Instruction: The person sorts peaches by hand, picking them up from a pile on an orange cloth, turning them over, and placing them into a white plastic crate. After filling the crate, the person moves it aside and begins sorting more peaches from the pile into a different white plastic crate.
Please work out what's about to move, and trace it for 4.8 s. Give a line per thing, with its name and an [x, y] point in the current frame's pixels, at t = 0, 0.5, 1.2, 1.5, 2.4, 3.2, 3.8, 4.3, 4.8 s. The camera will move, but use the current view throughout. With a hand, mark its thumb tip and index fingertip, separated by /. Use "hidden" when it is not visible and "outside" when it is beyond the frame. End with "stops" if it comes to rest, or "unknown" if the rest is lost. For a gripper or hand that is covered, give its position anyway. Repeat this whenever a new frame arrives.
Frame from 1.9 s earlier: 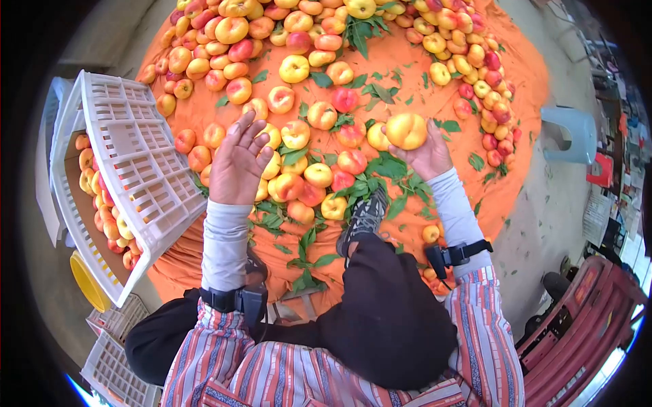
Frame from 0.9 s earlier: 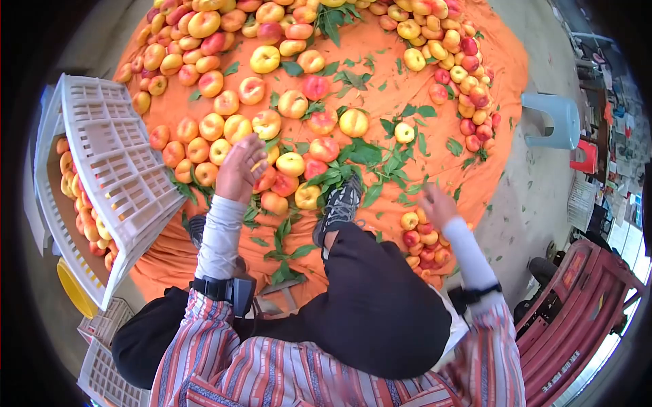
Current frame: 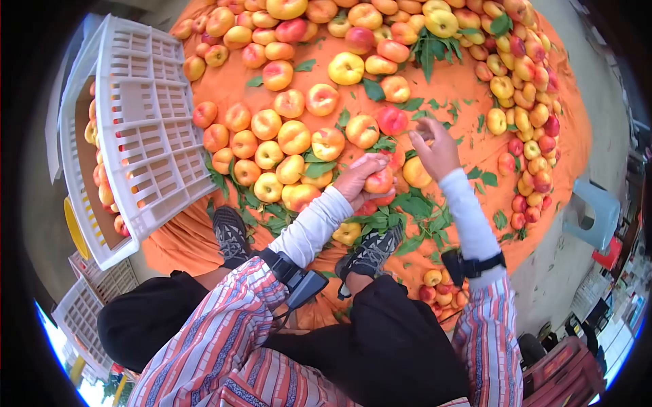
red-orange peach: [379, 180] [360, 169] [340, 171] [336, 169] [69, 186] hidden hidden hidden hidden
red peach: [392, 120] [387, 121] [352, 134] [335, 129] [54, 170] hidden hidden hidden hidden
yellow-orange peach: [395, 89] [395, 89] [400, 106] [382, 121] [72, 154] hidden hidden hidden hidden
orange flat peach: [380, 65] [380, 65] [380, 65] [380, 65] [377, 85] [376, 85] [412, 119] [371, 156] [319, 141]
red and yellow flat peach: [392, 51] [392, 51] [392, 51] [392, 51] [403, 76] [409, 78] [414, 81] [355, 108] [249, 161]
crimson and yellow peach: [359, 40] [359, 40] [359, 40] [359, 40] [359, 40] [360, 41] [392, 84] [338, 148] [278, 195]
left hand: [382, 160]/[386, 159] [368, 139]/[371, 132] [343, 138]/[357, 132] [317, 133]/[352, 127] [52, 178]/[72, 148] [356, 54]/[360, 30] [380, 56]/[389, 65] [328, 104]/[352, 109] [205, 172]/[250, 152]
right hand: [407, 139]/[415, 127] [387, 116]/[394, 113] [425, 92]/[392, 97] [372, 122]/[373, 107] [427, 73]/[403, 70] [374, 96]/[387, 71] [432, 77]/[402, 75] [349, 117]/[361, 93] [283, 85]/[286, 91]

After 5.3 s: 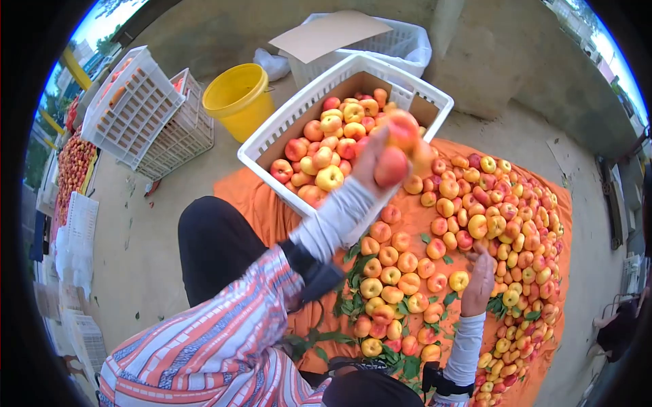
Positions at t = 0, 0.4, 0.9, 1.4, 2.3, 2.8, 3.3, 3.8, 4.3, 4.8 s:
red-orange peach: [494, 288] [494, 288] [494, 288] [446, 291] hidden hidden [432, 286] [385, 178] hidden hidden
large yellow-orange peach: [490, 266] [490, 266] [490, 266] [490, 266] [475, 274] [476, 275] [465, 268] [408, 150] hidden hidden
red and orange flat peach: hidden hidden hidden hidden [490, 289] [487, 307] [471, 312] [457, 323] [458, 327] [451, 325]
left hand: [384, 130]/[404, 131] [391, 116]/[393, 117] [459, 290]/[460, 291] [466, 283]/[464, 286] [472, 280]/[474, 266] [477, 278]/[473, 274] [459, 266]/[467, 287] [406, 151]/[411, 164] [475, 209]/[477, 184] [446, 335]/[466, 319]
right hand: [480, 260]/[477, 247] [454, 308]/[452, 304] [482, 302]/[493, 300] [474, 292]/[482, 290] [496, 296]/[490, 291] [495, 310]/[488, 304] [479, 320]/[476, 306] [464, 330]/[459, 319] [456, 339]/[454, 327] [449, 331]/[460, 319]

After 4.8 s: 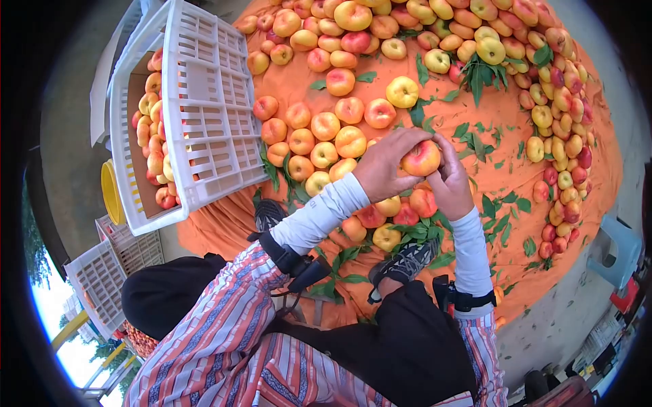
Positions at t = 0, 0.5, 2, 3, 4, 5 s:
red and orange flat peach: [421, 158] [432, 167] hidden hidden hidden hidden
large orange flat peach: hidden hidden hidden hidden [461, 80] [415, 146]
orange peach: hidden hidden hidden hidden [435, 94] [394, 172]
left hand: [423, 179]/[429, 134] [435, 175]/[442, 173] [394, 64]/[399, 45] [458, 48]/[446, 41] [447, 79]/[460, 78] [398, 143]/[414, 150]
right hand: [428, 166]/[431, 137] [445, 196]/[466, 164] [470, 293]/[472, 285] [473, 123]/[485, 109] [472, 118]/[480, 98] [488, 180]/[491, 179]

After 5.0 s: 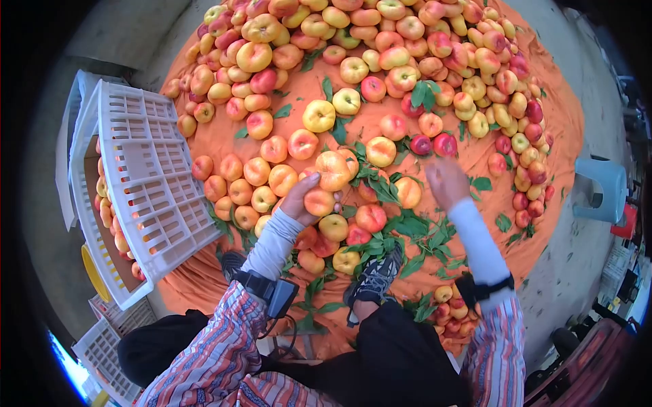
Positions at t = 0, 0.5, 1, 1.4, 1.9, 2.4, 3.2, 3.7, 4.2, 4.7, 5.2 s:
large orange flat peach: [332, 170] [344, 167] [354, 183] [357, 187] [328, 202] [315, 205] [78, 176] hidden hidden hidden hidden
orange peach: [319, 201] [333, 200] [344, 214] [342, 220] [316, 239] [305, 243] [90, 186] hidden hidden hidden hidden
small orange-red peach: [430, 124] [413, 113] [430, 124] stops
dark red and yellow peach: [420, 144] [419, 144] [419, 144] [409, 166] [376, 180] [333, 230] hidden hidden hidden hidden hidden
pink and yellow peach: [393, 126] [393, 126] [393, 126] [393, 126] [393, 126] [393, 126] [393, 126] [393, 126] [393, 126] [400, 126] [364, 145]
left hand: [313, 172]/[333, 173] [327, 172]/[350, 170] [341, 184]/[359, 183] [341, 184]/[367, 182] [308, 203]/[339, 197] [293, 206]/[327, 204] [71, 182]/[79, 173] [56, 165]/[63, 149] [353, 167]/[361, 161] [400, 137]/[396, 112] [358, 119]/[366, 130]
right hand: [426, 175]/[431, 172] [399, 119]/[415, 106] [416, 157]/[423, 137] [423, 157]/[407, 157] [390, 166]/[365, 171] [365, 190]/[340, 185] [345, 208]/[346, 197] [354, 226]/[357, 213] [448, 159]/[463, 145] [463, 138]/[458, 135] [426, 134]/[442, 117]

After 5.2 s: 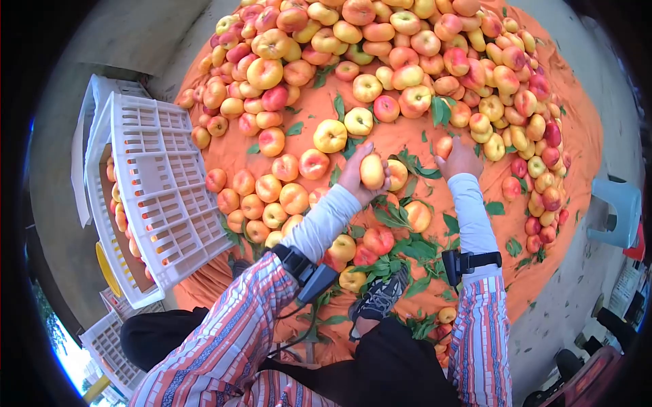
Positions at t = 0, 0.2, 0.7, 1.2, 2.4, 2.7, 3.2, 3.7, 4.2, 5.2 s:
small orange-red peach: [445, 148] [451, 149] [394, 178] [357, 195] hidden hidden hidden hidden hidden hidden
dark red and yellow peach: [458, 177] [453, 177] [428, 206] [384, 214] hidden hidden hidden hidden hidden hidden
pink and yellow peach: [373, 171] [370, 193] [372, 205] [352, 228] hidden hidden hidden hidden hidden hidden
yellow peach with red blush: hidden hidden hidden hidden [397, 148] [329, 194] [353, 183] [325, 198] [322, 178] [295, 194]
large red and yellow peach: [415, 100] [415, 100] [415, 100] [415, 100] [415, 100] [400, 89] [393, 124] [334, 164] [322, 142] [294, 157]
pale yellow peach: hidden hidden [384, 78] [384, 78] [384, 78] [384, 78] [384, 78] [382, 75] [367, 110] [308, 165]
left hand: [368, 144]/[376, 156] [373, 168]/[380, 171] [382, 168]/[405, 182] [346, 201]/[374, 183] [198, 157]/[212, 130] [322, 169]/[333, 171] [355, 151]/[362, 142] [316, 160]/[332, 160] [298, 145]/[332, 134] [270, 160]/[301, 149]
right hand: [439, 158]/[457, 140] [450, 156]/[450, 148] [444, 178]/[417, 182] [404, 200]/[399, 184] [418, 140]/[389, 136] [398, 103]/[405, 77] [399, 127]/[392, 112] [379, 81]/[395, 77] [381, 112]/[379, 102] [374, 79]/[352, 82]

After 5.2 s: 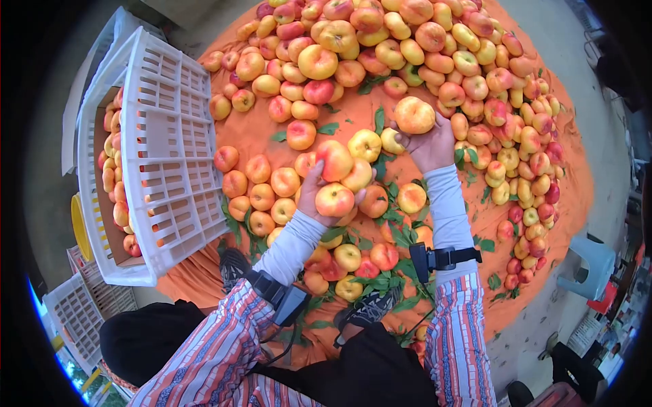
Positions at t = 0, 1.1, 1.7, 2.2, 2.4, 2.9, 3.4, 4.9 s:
yellow peach with red blush: [334, 200] [94, 163] hidden hidden hidden hidden hidden hidden
large red and yellow peach: [333, 160] [70, 166] hidden hidden hidden hidden hidden hidden
yellow-orange peach: [415, 115] [108, 123] hidden hidden hidden hidden hidden hidden
red peach: hidden [442, 144] [442, 144] [441, 191] [446, 198] [446, 226] [477, 308] [471, 330]
left hand: [316, 159]/[349, 156] [71, 162]/[82, 145] [85, 97]/[100, 76] [340, 187]/[351, 176] [370, 203]/[379, 195] [383, 217]/[390, 210] [388, 215]/[393, 210] [419, 268]/[420, 260]
right hand: [435, 111]/[412, 105] [97, 227]/[96, 183] [439, 157]/[450, 132] [428, 181]/[441, 177] [454, 187]/[441, 185] [447, 229]/[448, 206] [472, 309]/[477, 304] [465, 336]/[465, 332]

